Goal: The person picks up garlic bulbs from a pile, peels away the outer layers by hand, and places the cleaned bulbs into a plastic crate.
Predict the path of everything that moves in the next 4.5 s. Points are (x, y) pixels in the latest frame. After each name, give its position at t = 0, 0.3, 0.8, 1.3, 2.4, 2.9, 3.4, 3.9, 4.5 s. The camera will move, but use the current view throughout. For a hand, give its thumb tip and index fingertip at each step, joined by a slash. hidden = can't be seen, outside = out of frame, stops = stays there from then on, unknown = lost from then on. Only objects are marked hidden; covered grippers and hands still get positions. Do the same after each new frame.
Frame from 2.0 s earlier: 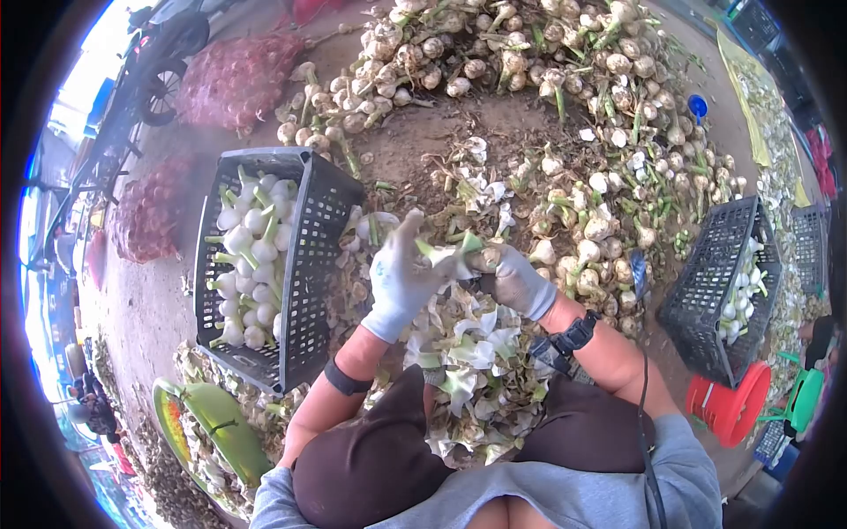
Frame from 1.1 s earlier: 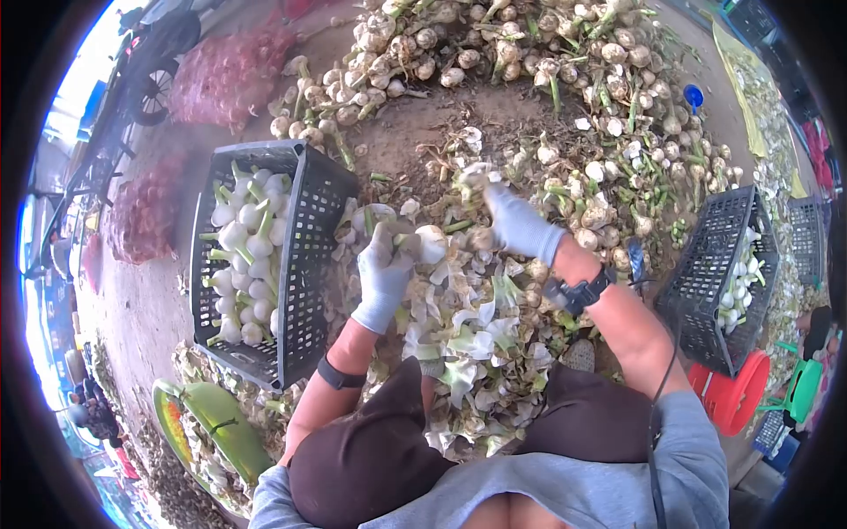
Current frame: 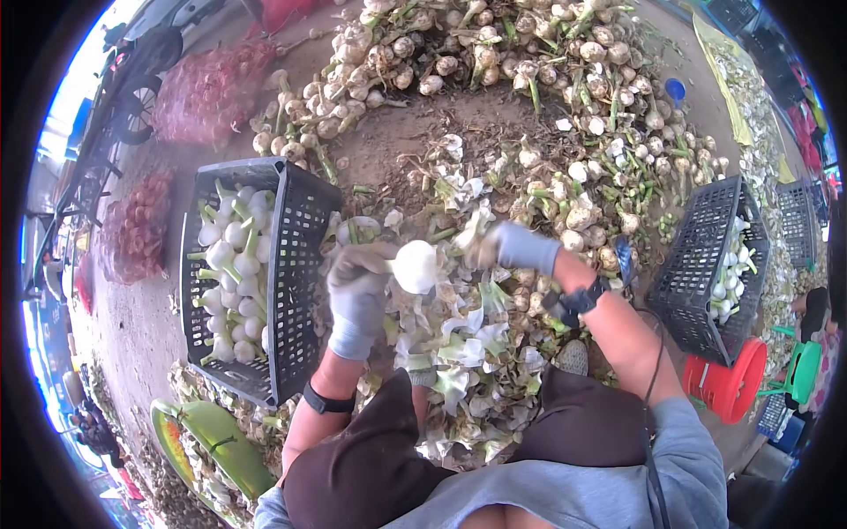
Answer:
garlic bulb with green stem: (416, 266) (185, 231) hidden hidden hidden hidden hidden hidden hidden
garlic bulb with green stem: hidden hidden (431, 263) (430, 260) (427, 266) (473, 275) (541, 264) hidden hidden
garlic bulb with green stem: hidden hidden hidden hidden hidden hidden hidden (589, 274) (564, 266)
left hand: (382, 276)/(377, 262) (342, 249)/(344, 220) (437, 270)/(428, 245) (419, 254)/(438, 258) (436, 271)/(436, 251) (463, 280)/(464, 274) (517, 276)/(518, 260) (532, 283)/(530, 259) (566, 291)/(560, 245)
right hand: (481, 249)/(476, 249) (484, 258)/(472, 235) (445, 257)/(435, 246) (465, 257)/(455, 253) (456, 262)/(446, 247) (501, 239)/(488, 226) (566, 308)/(552, 255) (598, 286)/(598, 259) (597, 258)/(573, 274)

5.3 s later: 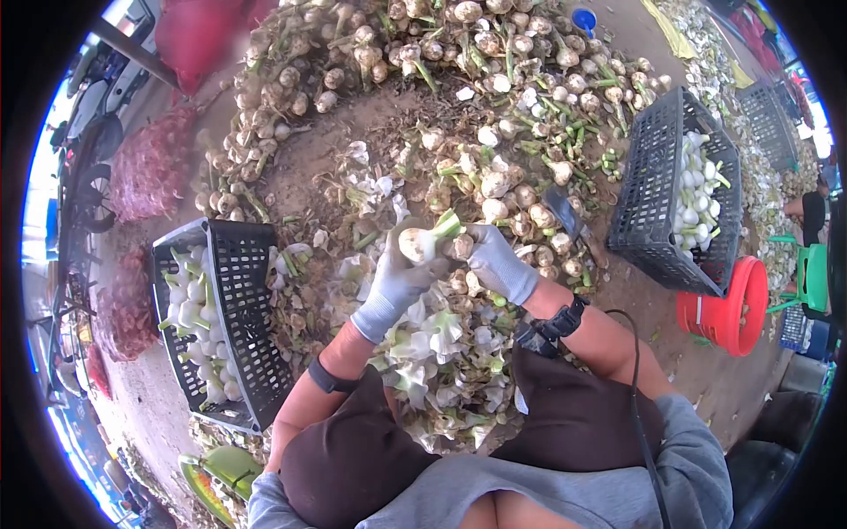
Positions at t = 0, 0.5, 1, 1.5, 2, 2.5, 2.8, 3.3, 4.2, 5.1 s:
garlic bulb with green stem: (418, 245) (405, 246) (336, 264) (324, 267) hidden hidden hidden hidden hidden hidden
garlic bulb with green stem: hidden hidden hidden hidden hidden hidden (481, 232) (453, 232) (437, 240) (435, 224)
left hand: (434, 254)/(432, 231) (398, 254)/(390, 241) (313, 273)/(305, 261) (313, 281)/(319, 252) (377, 277)/(404, 280) (433, 275)/(444, 284) (422, 258)/(428, 252) (468, 248)/(442, 207) (438, 240)/(458, 230) (412, 243)/(409, 232)
right hand: (447, 245)/(437, 239) (429, 244)/(423, 244) (507, 284)/(492, 295) (351, 288)/(336, 267) (385, 280)/(385, 247) (437, 250)/(432, 242) (494, 227)/(482, 221) (492, 221)/(475, 225) (469, 233)/(454, 227) (490, 296)/(485, 240)

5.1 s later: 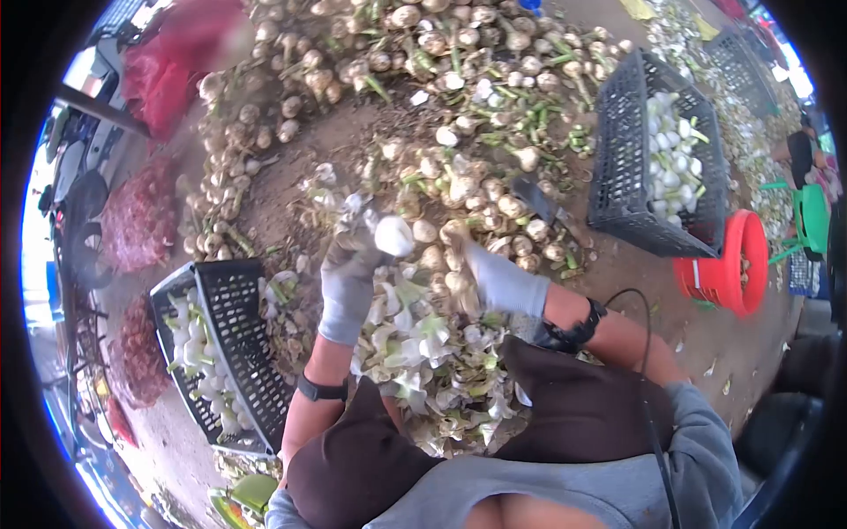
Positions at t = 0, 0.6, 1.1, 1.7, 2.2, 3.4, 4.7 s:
garlic bulb with green stem: hidden (498, 193) (427, 231) (411, 253) (369, 261) (275, 318) hidden
left hand: (374, 257)/(369, 248) (424, 261)/(422, 238) (442, 255)/(420, 218) (400, 255)/(423, 240) (376, 282)/(406, 264) (302, 312)/(275, 293) (332, 302)/(338, 278)
right hand: (461, 297)/(451, 241) (521, 218)/(494, 196) (466, 221)/(445, 215) (437, 248)/(441, 245) (403, 254)/(391, 253) (298, 260)/(279, 257) (446, 236)/(442, 223)

